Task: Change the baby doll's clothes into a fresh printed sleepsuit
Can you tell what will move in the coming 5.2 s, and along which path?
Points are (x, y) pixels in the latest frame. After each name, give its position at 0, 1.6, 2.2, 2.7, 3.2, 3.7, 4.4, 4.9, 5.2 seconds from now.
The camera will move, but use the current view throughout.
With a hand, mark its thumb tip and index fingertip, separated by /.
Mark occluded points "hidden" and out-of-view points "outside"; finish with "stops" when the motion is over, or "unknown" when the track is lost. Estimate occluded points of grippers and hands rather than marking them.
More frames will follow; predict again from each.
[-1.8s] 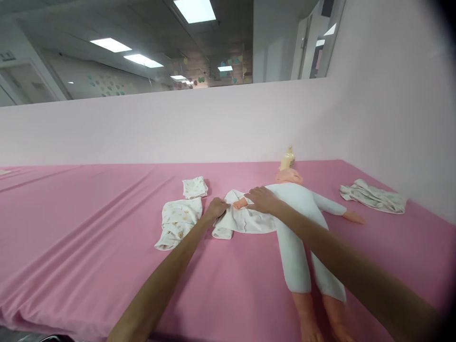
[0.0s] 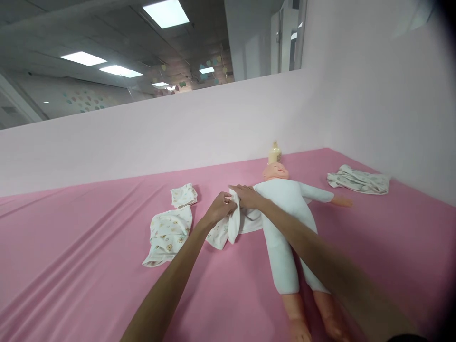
baby doll with white cloth body: (287, 207) (288, 209) (284, 201) (279, 206) (277, 210) (274, 212) stops
white printed long-sleeved baby top: (234, 219) (240, 216) (239, 205) (270, 203) (306, 200) (309, 206) (307, 210) (304, 212) (297, 214)
left hand: (235, 205)/(231, 197) (249, 199)/(248, 197) (315, 199)/(317, 183) (320, 189)/(310, 182) (302, 189)/(300, 181) (298, 190)/(294, 184) (307, 191)/(301, 183) (306, 193)/(303, 186) (307, 195)/(304, 186)
right hand: (240, 202)/(230, 188) (318, 174)/(317, 179) (322, 182)/(331, 186) unknown

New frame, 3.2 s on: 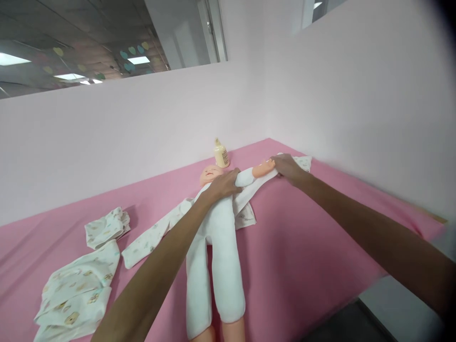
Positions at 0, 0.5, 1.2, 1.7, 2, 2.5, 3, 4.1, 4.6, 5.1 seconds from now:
white printed long-sleeved baby top: (244, 201) (248, 206) (250, 209) (249, 210) (246, 213) (248, 211) (245, 211) (246, 210) (245, 210) (254, 204)
left hand: (241, 190)/(239, 181) (237, 192)/(232, 186) (243, 191)/(239, 183) (243, 194)/(241, 186) (245, 195)/(242, 186) (254, 187)/(250, 182) (254, 183)/(251, 177) (259, 183)/(257, 176) (260, 182)/(256, 181) (265, 183)/(252, 187)
right hand: (273, 158)/(273, 164) (275, 185)/(275, 191) (251, 198)/(262, 198) (257, 178)/(255, 175) (245, 204)/(246, 200) (253, 187)/(249, 188) (248, 196)/(247, 195) (248, 192)/(246, 192) (242, 192)/(244, 192) (262, 171)/(260, 170)

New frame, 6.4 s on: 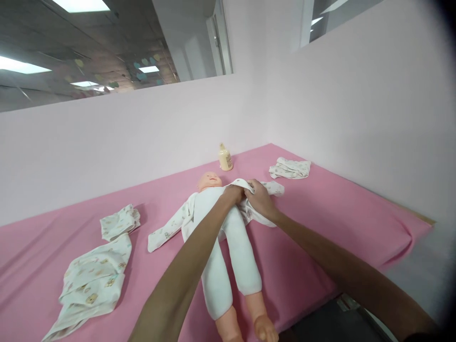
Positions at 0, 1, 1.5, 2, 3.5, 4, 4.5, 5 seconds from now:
white printed long-sleeved baby top: (251, 205) (236, 208) (242, 213) (202, 218) (206, 225) (233, 218) (234, 217) (230, 214)
left hand: (249, 196)/(246, 195) (180, 240)/(171, 254) (198, 198)/(187, 207) (207, 187)/(205, 189) (207, 197)/(200, 201) (197, 191)/(200, 195) (193, 189)/(199, 189) (201, 194)/(195, 200)
right hand: (248, 190)/(244, 186) (244, 223)/(245, 228) (225, 194)/(234, 194) (209, 184)/(212, 185) (213, 194)/(221, 195) (220, 192)/(219, 195) (221, 189)/(227, 187) (215, 190)/(222, 189)

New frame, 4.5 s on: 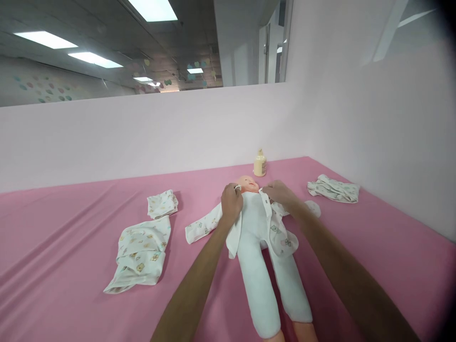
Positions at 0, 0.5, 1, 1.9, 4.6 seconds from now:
white printed long-sleeved baby top: (275, 226) (271, 222) (269, 221) (269, 222) (264, 217)
left hand: (236, 189)/(240, 190) (244, 195)/(237, 199) (248, 199)/(247, 199) (241, 202)/(239, 203) (248, 192)/(249, 195)
right hand: (264, 194)/(272, 194) (257, 194)/(265, 195) (254, 196)/(259, 196) (254, 194)/(260, 195) (252, 193)/(255, 199)

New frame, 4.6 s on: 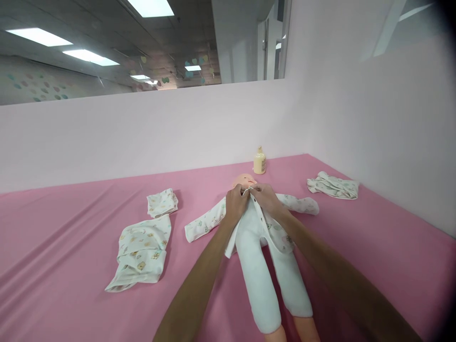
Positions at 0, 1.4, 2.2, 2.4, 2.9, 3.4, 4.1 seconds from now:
white printed long-sleeved baby top: (264, 215) (240, 213) (239, 214) (240, 213) (265, 221) (271, 220) (267, 213)
left hand: (248, 190)/(248, 193) (244, 191)/(245, 194) (246, 191)/(242, 195) (247, 191)/(243, 195) (240, 199)/(239, 202) (237, 196)/(238, 200) (249, 194)/(249, 202)
right hand: (251, 191)/(255, 196) (248, 191)/(245, 184) (249, 198)/(245, 200) (250, 197)/(245, 200) (253, 204)/(255, 205) (260, 202)/(265, 202) (257, 193)/(260, 197)

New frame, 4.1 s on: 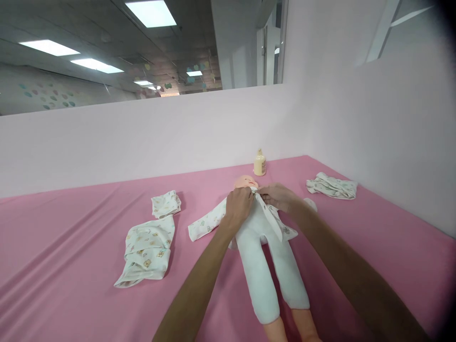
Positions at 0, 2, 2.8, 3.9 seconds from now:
white printed long-sleeved baby top: (266, 212) (244, 213) (255, 204) (253, 209)
right hand: (257, 193)/(259, 196) (250, 205)/(249, 195) (276, 221)/(274, 222) (273, 231)/(277, 234)

